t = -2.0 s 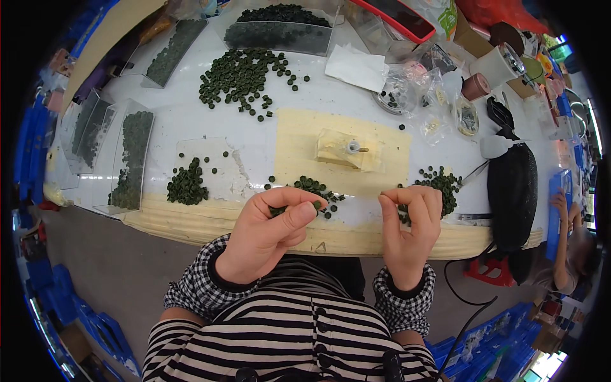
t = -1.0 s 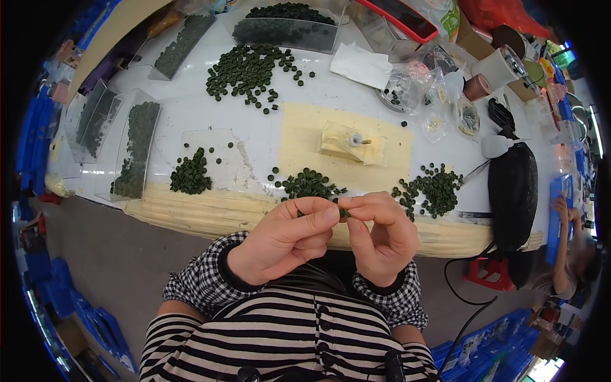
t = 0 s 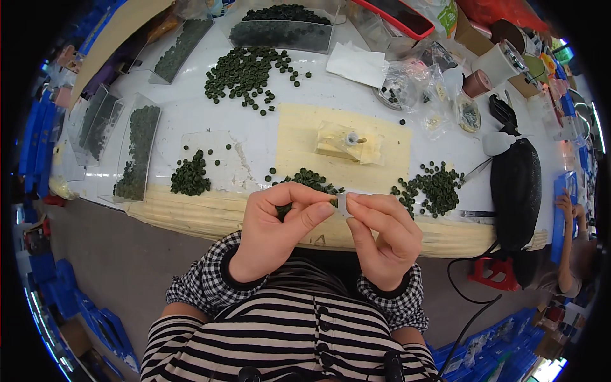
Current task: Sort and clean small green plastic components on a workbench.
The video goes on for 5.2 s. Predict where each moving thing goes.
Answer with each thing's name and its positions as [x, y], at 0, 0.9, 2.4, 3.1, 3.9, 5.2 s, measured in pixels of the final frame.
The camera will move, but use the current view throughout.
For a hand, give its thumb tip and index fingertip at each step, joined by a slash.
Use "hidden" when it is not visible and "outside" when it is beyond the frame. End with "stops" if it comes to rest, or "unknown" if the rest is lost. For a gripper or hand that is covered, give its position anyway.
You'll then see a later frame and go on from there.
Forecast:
handful of green plastic caps: [284, 210] hidden hidden hidden [249, 189] hidden
left hand: [326, 208]/[330, 201] [325, 210]/[332, 194] [325, 214]/[331, 198] [324, 213]/[330, 199] [286, 181]/[291, 171] [287, 192]/[308, 186]
right hand: [345, 219]/[348, 203] [340, 219]/[339, 203] [338, 222]/[338, 204] [338, 221]/[337, 205] [394, 199]/[400, 196] [359, 210]/[361, 202]

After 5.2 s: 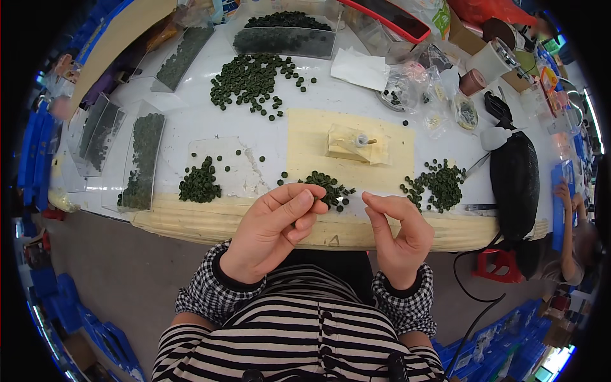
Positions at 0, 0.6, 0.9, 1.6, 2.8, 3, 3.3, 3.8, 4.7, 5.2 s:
small green plastic disc: hidden [364, 204] [360, 208] [344, 210] [336, 208] [337, 212] [338, 217] [340, 218] [336, 224] [334, 236]
handful of green plastic caps: hidden hidden hidden [298, 224] [289, 219] [286, 222] [283, 227] [284, 229] hidden hidden
left hand: [301, 194]/[321, 188] [316, 199]/[335, 189] [310, 196]/[326, 202] [335, 217]/[342, 207] [330, 215]/[332, 202] [329, 219]/[331, 206] [330, 225]/[335, 211] [332, 225]/[337, 211] [326, 231]/[331, 218] [325, 243]/[331, 231]
right hand: [370, 208]/[372, 201] [365, 212]/[361, 198] [360, 218]/[358, 204] [345, 212]/[351, 204] [341, 226]/[340, 208] [341, 231]/[342, 213] [341, 233]/[342, 217] [341, 236]/[343, 218] [340, 243]/[341, 226] [336, 253]/[338, 238]

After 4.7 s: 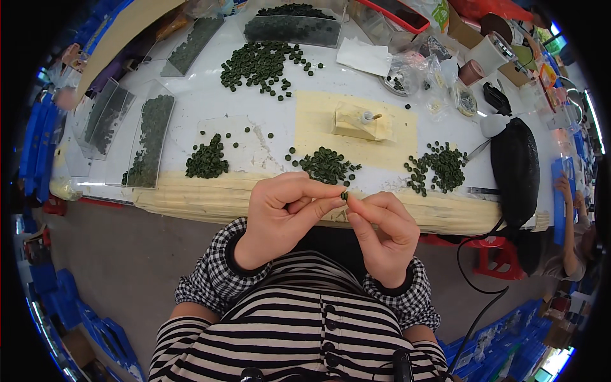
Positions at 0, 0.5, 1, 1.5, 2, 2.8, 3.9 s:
left hand: [334, 204]/[339, 190] [333, 215]/[339, 202] [313, 185]/[316, 175] [302, 164]/[308, 149] [297, 167]/[302, 152] stops
right hand: [347, 217]/[349, 197] [343, 227]/[346, 208] [374, 200]/[378, 182] [393, 183]/[401, 167] [393, 185]/[398, 171] [395, 188]/[396, 180] [394, 192]/[395, 186]

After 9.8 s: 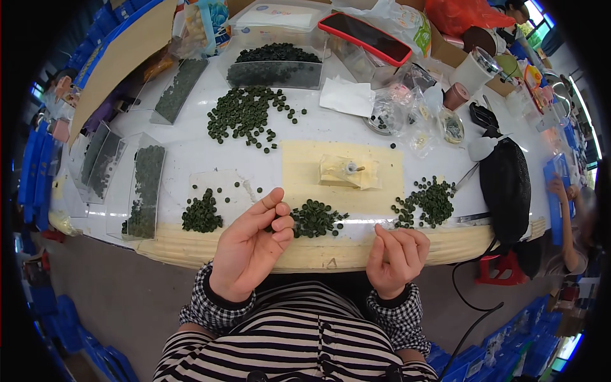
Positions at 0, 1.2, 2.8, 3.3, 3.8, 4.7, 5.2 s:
handful of green plastic caps: [271, 226] [274, 228] [232, 190] [233, 191] [234, 187] stops
left hand: [267, 207]/[281, 191] [269, 205]/[291, 198] [223, 170]/[230, 215] [224, 168]/[232, 211] [224, 165]/[233, 207] unknown

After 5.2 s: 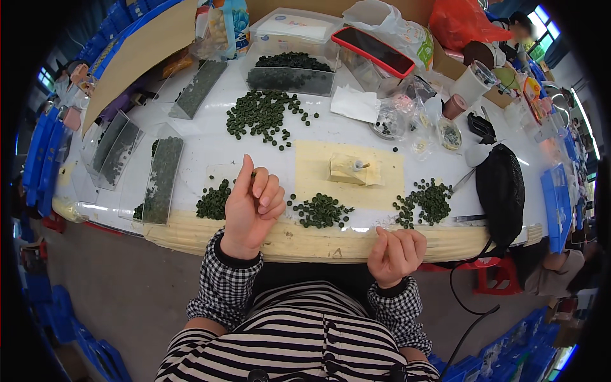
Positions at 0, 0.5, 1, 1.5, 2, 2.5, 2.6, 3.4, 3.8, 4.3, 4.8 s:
small green plastic disc: hidden hidden hidden hidden hidden hidden hidden [395, 205] [398, 198] [366, 216] [345, 222]
small green plastic cap: hidden hidden hidden hidden hidden hidden hidden hidden hidden [309, 206] [320, 217]
handful of green plastic caps: [253, 178] [252, 178] [252, 178] [251, 178] [254, 178] [261, 187] [266, 194] [270, 207] [277, 210] [285, 213] [296, 219]
right hand: [384, 232]/[383, 230] [384, 232]/[383, 230] [384, 232]/[383, 229] [384, 232]/[383, 229] [382, 234]/[382, 229] [382, 236]/[381, 231] [382, 237]/[381, 231] [398, 215]/[402, 210] [399, 207]/[402, 204] [367, 219]/[368, 208] [348, 230]/[348, 219]

